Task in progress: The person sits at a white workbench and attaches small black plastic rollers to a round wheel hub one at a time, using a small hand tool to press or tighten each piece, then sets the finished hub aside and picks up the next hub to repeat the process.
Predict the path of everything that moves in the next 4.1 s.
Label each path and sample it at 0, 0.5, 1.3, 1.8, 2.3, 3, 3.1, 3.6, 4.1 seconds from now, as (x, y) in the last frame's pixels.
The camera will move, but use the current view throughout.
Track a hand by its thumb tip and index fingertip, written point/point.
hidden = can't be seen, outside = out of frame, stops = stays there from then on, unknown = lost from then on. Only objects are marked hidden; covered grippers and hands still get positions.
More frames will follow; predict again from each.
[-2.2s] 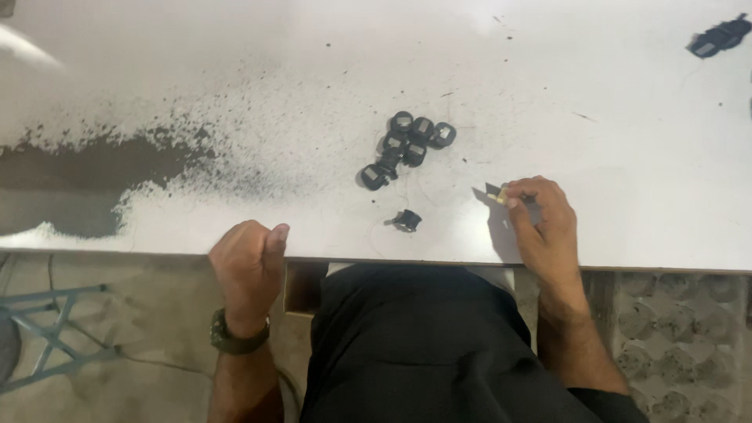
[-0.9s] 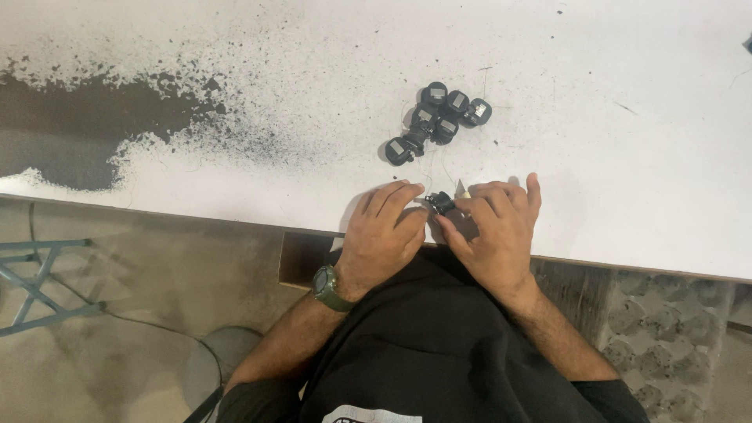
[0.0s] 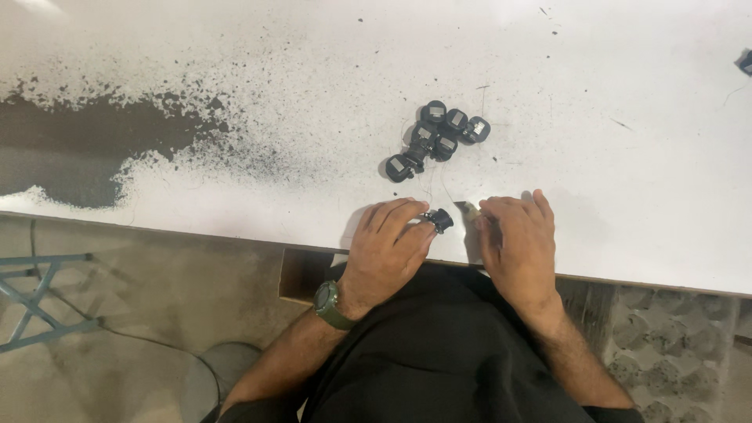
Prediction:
small knife with taped handle: (470, 211) (464, 202) (471, 201) (476, 217) (468, 216) (459, 241) (460, 243) (458, 246) (458, 250)
right hand: (482, 225)/(481, 207) (453, 245)/(458, 212) (448, 236)/(462, 213) (477, 228)/(482, 215) (468, 225)/(475, 210) (455, 245)/(461, 234) stops

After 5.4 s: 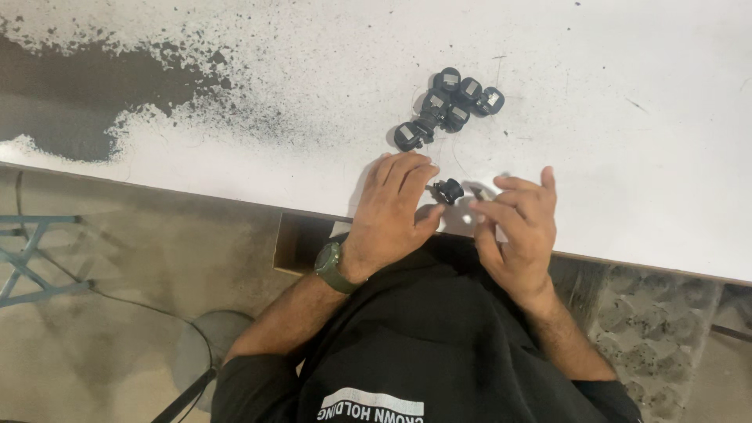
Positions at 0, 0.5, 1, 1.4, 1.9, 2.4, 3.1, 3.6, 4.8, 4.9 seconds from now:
small knife with taped handle: (483, 197) (471, 185) (466, 191) (465, 189) (464, 190) (466, 186) (464, 231) (472, 235) (469, 225) (468, 226)
black plastic roller with thin wires: (448, 192) (451, 204) (452, 208) (450, 207) (450, 208) (450, 205) (455, 205) (458, 207) (460, 201) (463, 198)
left hand: (437, 210)/(434, 169) (429, 210)/(429, 201) (426, 215)/(428, 208) (435, 224)/(438, 216) (431, 224)/(431, 217) (430, 204)/(429, 198) (439, 211)/(434, 206) (444, 213)/(436, 212) (395, 186)/(395, 180) (331, 153)/(328, 142)
right hand: (478, 214)/(474, 201) (452, 219)/(462, 196) (445, 224)/(461, 202) (443, 223)/(458, 202) (444, 223)/(459, 203) (447, 218)/(461, 199) (458, 230)/(468, 222) (463, 226)/(472, 224) (459, 220)/(467, 216) (455, 221)/(463, 216)

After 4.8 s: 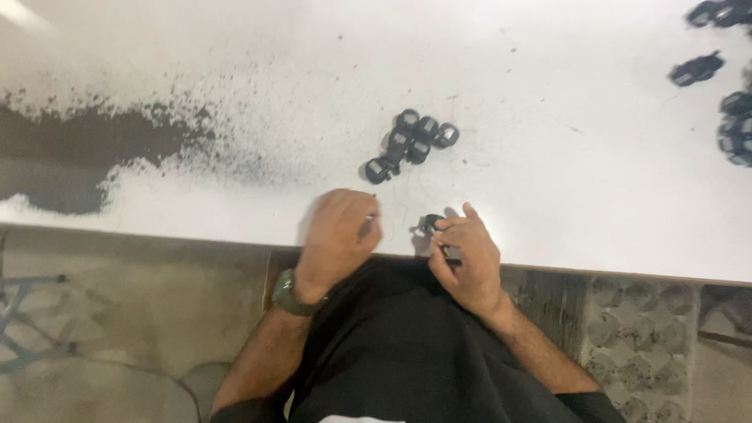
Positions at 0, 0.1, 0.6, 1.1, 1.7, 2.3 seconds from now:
small knife with taped handle: (444, 247) (443, 248) (485, 218) (524, 191) (521, 191) (490, 195)
black plastic roller with thin wires: (431, 224) (432, 222) (470, 195) (737, 59) hidden hidden
black plastic roller with metal center: (377, 170) (377, 170) (377, 170) (377, 170) (375, 169) (376, 212)
left hand: (372, 217)/(371, 210) (311, 191)/(307, 181) (293, 190)/(290, 185) (255, 178)/(249, 174) (379, 186)/(365, 161) (365, 219)/(375, 193)
right hand: (434, 243)/(440, 239) (431, 245)/(436, 239) (465, 216)/(469, 210) (525, 197)/(530, 189) (525, 198)/(522, 189) (498, 216)/(481, 208)

